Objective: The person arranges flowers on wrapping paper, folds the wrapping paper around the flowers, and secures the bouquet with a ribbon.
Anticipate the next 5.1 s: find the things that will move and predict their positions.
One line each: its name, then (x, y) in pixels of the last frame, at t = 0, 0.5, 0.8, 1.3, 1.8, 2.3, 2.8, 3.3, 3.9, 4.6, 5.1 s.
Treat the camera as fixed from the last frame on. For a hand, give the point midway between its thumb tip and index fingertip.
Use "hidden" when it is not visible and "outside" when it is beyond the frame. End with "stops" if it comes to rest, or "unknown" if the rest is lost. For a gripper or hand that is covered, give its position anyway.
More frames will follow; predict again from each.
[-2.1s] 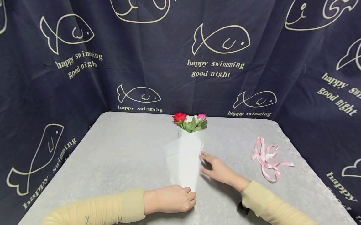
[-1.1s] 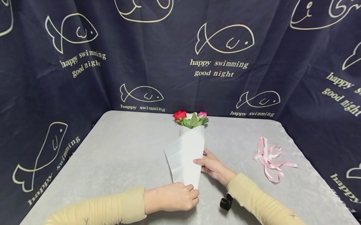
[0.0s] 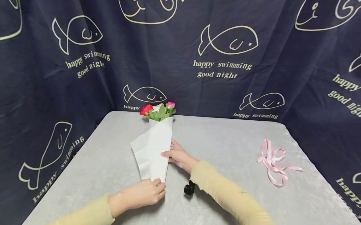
left hand: (163, 192) (157, 194) (158, 194) (157, 196) (163, 157) (168, 149) stops
right hand: (166, 149) (165, 152) (170, 150) (156, 170) (155, 179) (155, 179) (158, 187) (174, 180) (205, 160) (246, 149) (266, 154)

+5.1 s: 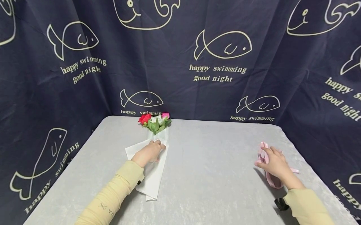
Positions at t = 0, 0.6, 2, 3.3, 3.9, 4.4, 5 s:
pink satin ribbon: (269, 164) (267, 163) (225, 151) (201, 154) (196, 151) (196, 152) (197, 154)
left hand: (165, 155) (164, 155) (169, 138) (190, 145) (181, 145) (172, 147) (171, 148)
right hand: (263, 157) (269, 164) (227, 138) (201, 150) (211, 151) (221, 151) (222, 152)

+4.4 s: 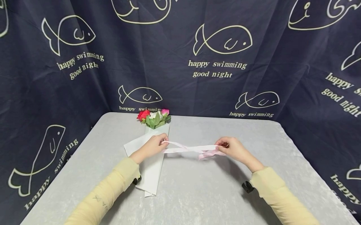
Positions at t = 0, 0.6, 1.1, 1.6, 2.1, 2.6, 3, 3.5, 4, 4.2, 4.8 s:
pink satin ribbon: (195, 149) (196, 151) (190, 157) (188, 147) (189, 146) (191, 146) (193, 146) (194, 149) (192, 156) (192, 153) (192, 149)
left hand: (171, 144) (171, 145) (170, 144) (169, 146) (162, 149) (152, 150) (145, 150) (134, 150) (119, 149) (114, 149) (101, 145)
right hand: (220, 148) (221, 149) (204, 154) (197, 154) (218, 150) (234, 147) (248, 146) (260, 150) (266, 154) (269, 154) (283, 152)

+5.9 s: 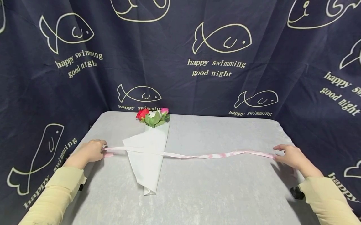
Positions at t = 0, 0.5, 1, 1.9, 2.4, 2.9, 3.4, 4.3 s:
left hand: (106, 150) (124, 141) (146, 147) (161, 166) (158, 166) stops
right hand: (278, 154) (258, 143) (231, 134) (181, 142) (170, 145) (167, 146) (163, 147) (161, 146)

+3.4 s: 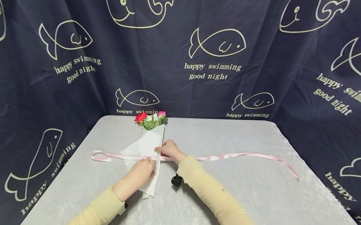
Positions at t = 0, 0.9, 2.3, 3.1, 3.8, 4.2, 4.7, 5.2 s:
rose bouquet wrapped in white paper: (149, 151) (149, 150) (149, 139) (165, 112) (186, 105) (194, 108) (200, 112) (200, 111)
pink satin ribbon: (195, 159) (195, 159) (195, 159) (187, 159) (190, 168) stops
left hand: (156, 170) (156, 170) (151, 158) (153, 153) (152, 149) (154, 143) (170, 132) (200, 139)
right hand: (162, 150) (159, 149) (159, 139) (177, 115) (197, 106) (204, 110) (210, 115) (209, 116)

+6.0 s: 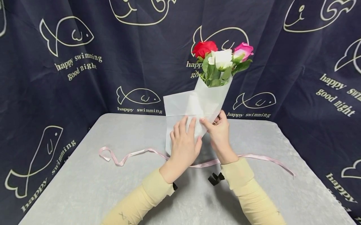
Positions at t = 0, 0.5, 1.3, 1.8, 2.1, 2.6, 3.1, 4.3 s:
rose bouquet wrapped in white paper: (204, 108) (204, 108) (201, 108) (199, 110) (198, 111) (195, 113) (196, 115) (201, 112)
left hand: (201, 128) (201, 117) (194, 112) (192, 113) (193, 115) (192, 114) (192, 116) (193, 121)
right hand: (208, 115) (207, 116) (205, 117) (204, 120) (203, 120) (202, 122) (203, 121) (209, 121)

